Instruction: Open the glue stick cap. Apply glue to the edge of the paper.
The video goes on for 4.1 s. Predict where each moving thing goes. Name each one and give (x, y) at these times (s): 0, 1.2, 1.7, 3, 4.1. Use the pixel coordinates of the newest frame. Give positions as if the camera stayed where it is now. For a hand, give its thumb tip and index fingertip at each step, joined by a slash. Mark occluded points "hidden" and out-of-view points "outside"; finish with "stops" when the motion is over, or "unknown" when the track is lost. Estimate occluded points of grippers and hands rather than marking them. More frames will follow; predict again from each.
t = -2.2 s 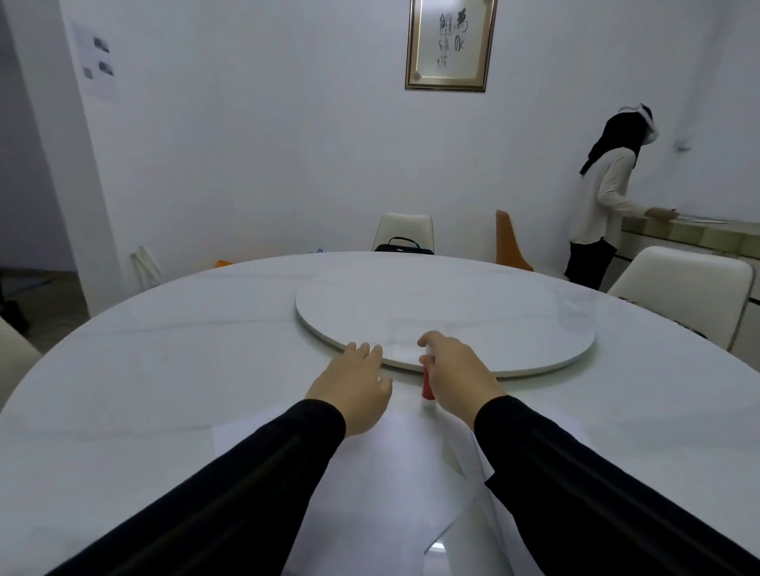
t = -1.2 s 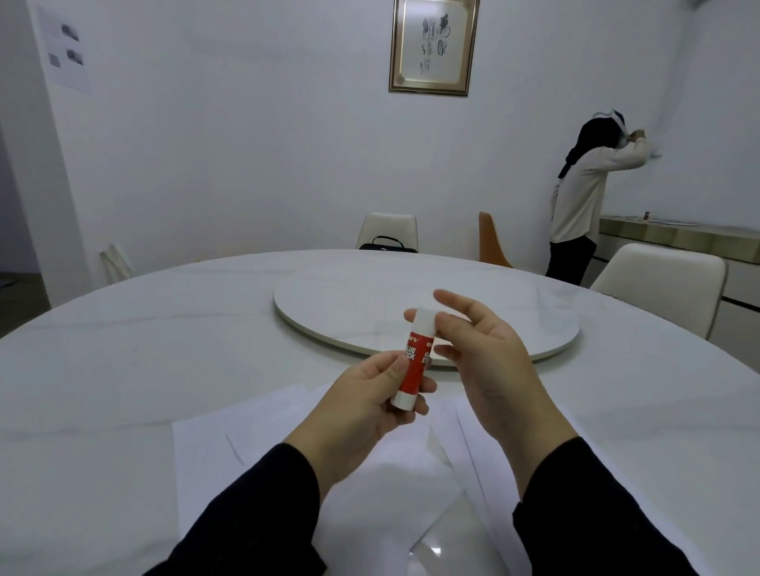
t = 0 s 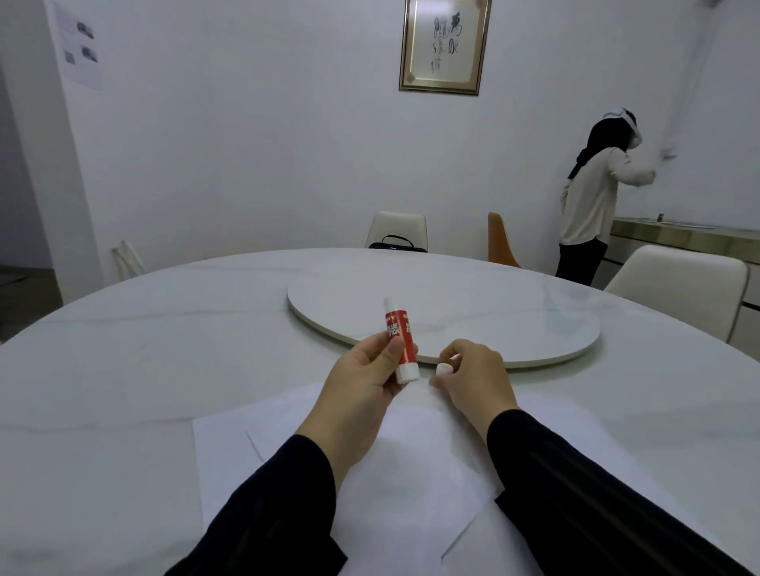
red and white glue stick: (400, 341) (409, 333) (406, 330) (410, 331) (498, 332)
white paper sheet with ragged corner: (398, 481) (398, 481) (398, 481) (398, 481) (366, 468)
left hand: (398, 337)/(414, 335) (417, 330)/(432, 333) (415, 330)/(430, 328) (416, 332)/(430, 329) (345, 369)/(357, 356)
right hand: (438, 371)/(441, 363) (439, 345)/(401, 396) (438, 347)/(401, 401) (432, 349)/(400, 378) (520, 327)/(514, 330)

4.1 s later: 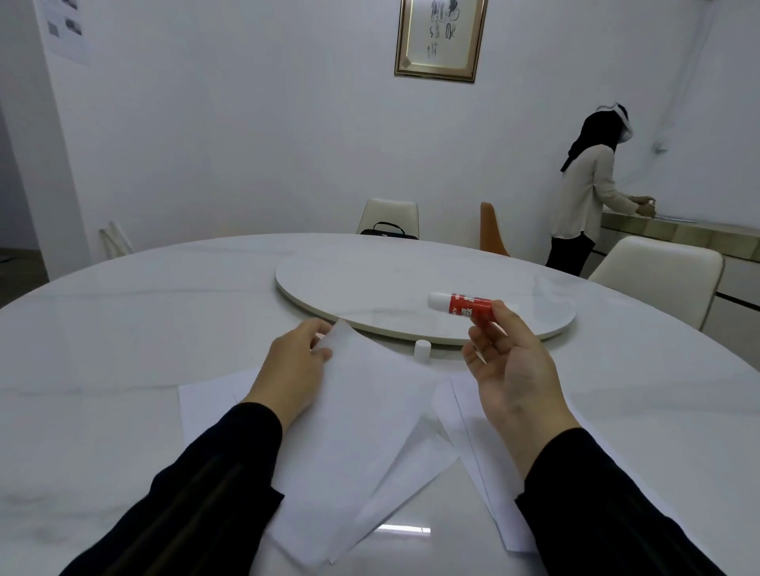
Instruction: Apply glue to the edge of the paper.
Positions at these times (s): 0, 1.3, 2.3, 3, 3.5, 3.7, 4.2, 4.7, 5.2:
red and white glue stick: (469, 306) (415, 402) (516, 416) (412, 371) (427, 443) (481, 378) (475, 377) (376, 347) (384, 379)
white paper sheet with ragged corner: (344, 433) (365, 461) (355, 435) (345, 449) (345, 449) (336, 432) (346, 450) (352, 454) (352, 454)
left hand: (326, 342)/(337, 329) (384, 399)/(390, 369) (364, 427)/(384, 388) (389, 428)/(392, 385) (387, 428)/(392, 385) (372, 446)/(418, 423) (350, 398)/(339, 386) (357, 401)/(358, 364) (357, 402)/(356, 365)
right hand: (489, 302)/(485, 306) (416, 386)/(414, 399) (519, 385)/(509, 396) (410, 367)/(412, 371) (426, 419)/(422, 423) (490, 359)/(480, 365) (479, 359)/(473, 359) (378, 346)/(377, 346) (389, 379)/(386, 376)

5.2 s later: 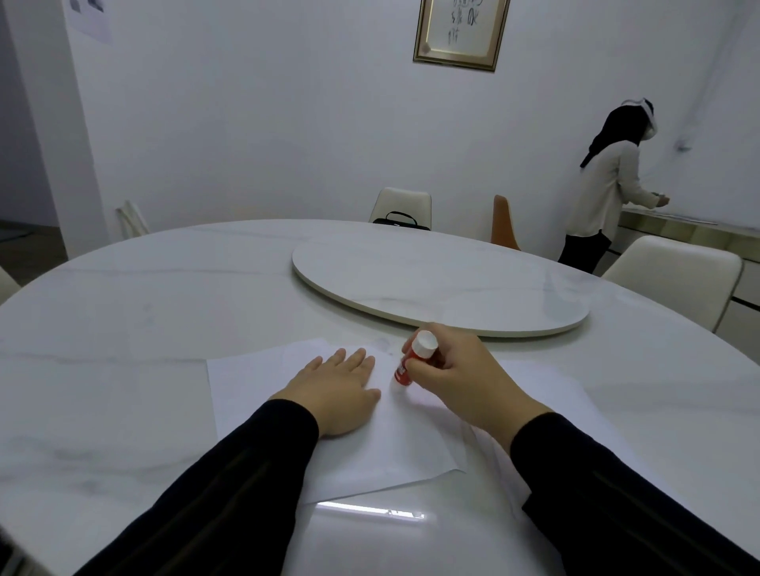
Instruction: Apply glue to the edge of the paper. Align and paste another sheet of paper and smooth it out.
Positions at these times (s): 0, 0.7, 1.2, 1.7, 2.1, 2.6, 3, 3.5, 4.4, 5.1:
red and white glue stick: (411, 361) (507, 359) (495, 349) (448, 361) (472, 397) (538, 312) (475, 317) (469, 322) stops
white paper sheet with ragged corner: (368, 433) (351, 428) (367, 397) (360, 411) stops
white paper sheet: (558, 410) (558, 410) (558, 410) (558, 410) (558, 410) (558, 410) (558, 410) (573, 453) (479, 285) (363, 367)
left hand: (375, 384)/(374, 350) (369, 386)/(388, 359) (415, 399)/(416, 368) (416, 410)/(420, 371) (418, 412)/(421, 372) (416, 415)/(425, 374) (419, 420)/(428, 375) (417, 420)/(425, 377) (399, 283)/(404, 290) (281, 366)/(276, 357)
right hand: (410, 363)/(407, 361) (515, 341)/(510, 348) (499, 342)/(492, 339) (443, 360)/(437, 352) (466, 399)/(460, 396) (535, 313)/(539, 303) (467, 326)/(477, 308) (519, 416)/(514, 364) (501, 257)/(489, 238) (424, 377)/(431, 363)

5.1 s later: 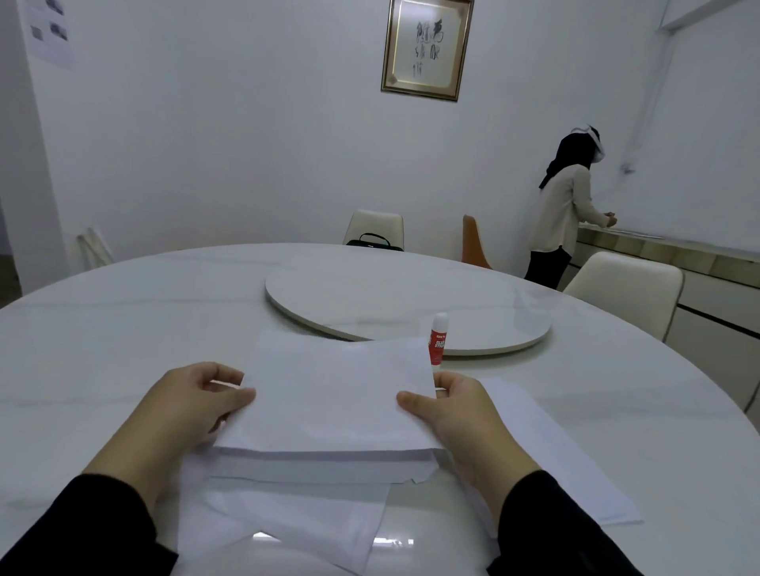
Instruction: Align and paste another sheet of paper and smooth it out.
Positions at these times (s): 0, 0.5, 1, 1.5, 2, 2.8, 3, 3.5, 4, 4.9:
white paper sheet: (332, 395) (338, 419) (343, 426) (341, 428) (341, 427) (336, 440) (352, 443) (337, 445) (329, 444) (347, 436)
left hand: (253, 397)/(249, 388) (247, 417)/(241, 410) (248, 425)/(255, 384) (244, 434)/(250, 434) (249, 437)/(256, 440) (252, 411)/(271, 408) (338, 402)/(334, 367) (326, 416)/(310, 377) (294, 410)/(286, 375) (294, 404)/(284, 368)
right hand: (395, 400)/(401, 385) (390, 418)/(405, 405) (392, 419)/(420, 366) (387, 425)/(397, 408) (388, 427)/(395, 414) (390, 424)/(385, 411) (391, 429)/(384, 406) (363, 411)/(369, 381) (371, 414)/(394, 379) (396, 389)/(408, 410)

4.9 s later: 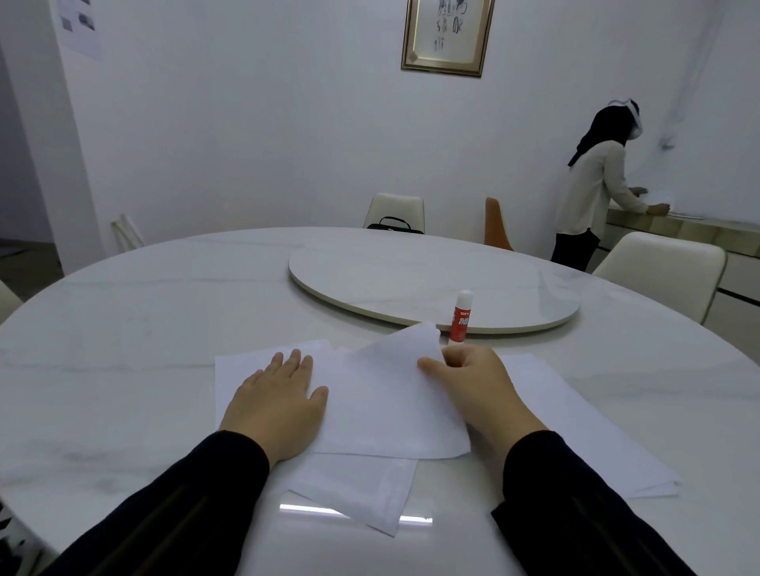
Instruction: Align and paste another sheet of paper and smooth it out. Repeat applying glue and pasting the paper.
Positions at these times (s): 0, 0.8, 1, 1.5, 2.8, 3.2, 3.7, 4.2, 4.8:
red and white glue stick: (460, 319) (460, 319) (460, 319) (456, 315) (437, 344) (441, 338) (436, 364) (467, 419) (501, 355)
white paper sheet: (374, 400) (530, 312) (508, 315) (515, 319) stops
white paper sheet: (360, 486) (354, 423) (345, 417) (363, 412) (353, 417) (353, 417) (353, 417) (353, 417) (385, 437)
left hand: (319, 375)/(310, 341) (349, 389)/(352, 361) (342, 378)/(360, 359) (380, 405)/(394, 373) (407, 387)/(411, 357) (407, 387)/(412, 357) (408, 387)/(412, 359) (407, 388)/(412, 359) (391, 406)/(392, 378)
right hand: (420, 362)/(432, 383) (550, 329)/(546, 324) (528, 331)/(532, 328) (441, 323)/(464, 319) (435, 331)/(434, 338) (440, 333)/(438, 336) (431, 358)/(435, 359) (455, 382)/(465, 397) (511, 338)/(504, 342)

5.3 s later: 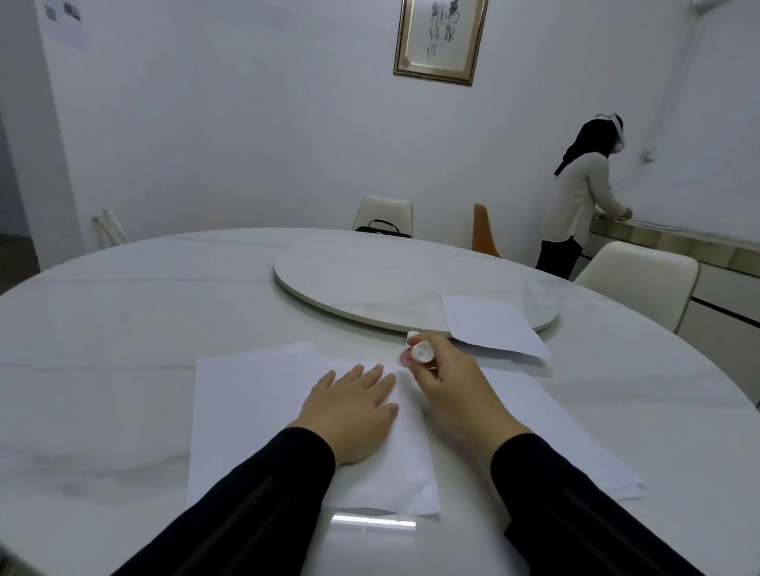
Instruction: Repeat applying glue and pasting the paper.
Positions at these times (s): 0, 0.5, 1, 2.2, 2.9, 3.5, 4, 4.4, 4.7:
red and white glue stick: (414, 355) (425, 413) (486, 396) (423, 374) (498, 359) (445, 357) (405, 354) (442, 411) (495, 438)
white paper sheet: (362, 445) (362, 445) (346, 435) (326, 421) (323, 418) (373, 452) stops
left hand: (393, 397)/(395, 364) (389, 395)/(391, 363) (381, 397)/(363, 367) (393, 400)/(395, 367) (367, 381)/(324, 351) (393, 392)/(394, 377) (395, 397)/(383, 360) (391, 397)/(382, 361) (393, 397)/(378, 365)
right hand: (413, 354)/(406, 349) (423, 403)/(423, 406) (492, 381)/(476, 384) (421, 378)/(417, 376) (515, 352)/(503, 347) (443, 355)/(440, 349) (404, 357)/(394, 347) (441, 412)/(434, 406) (498, 436)/(486, 433)

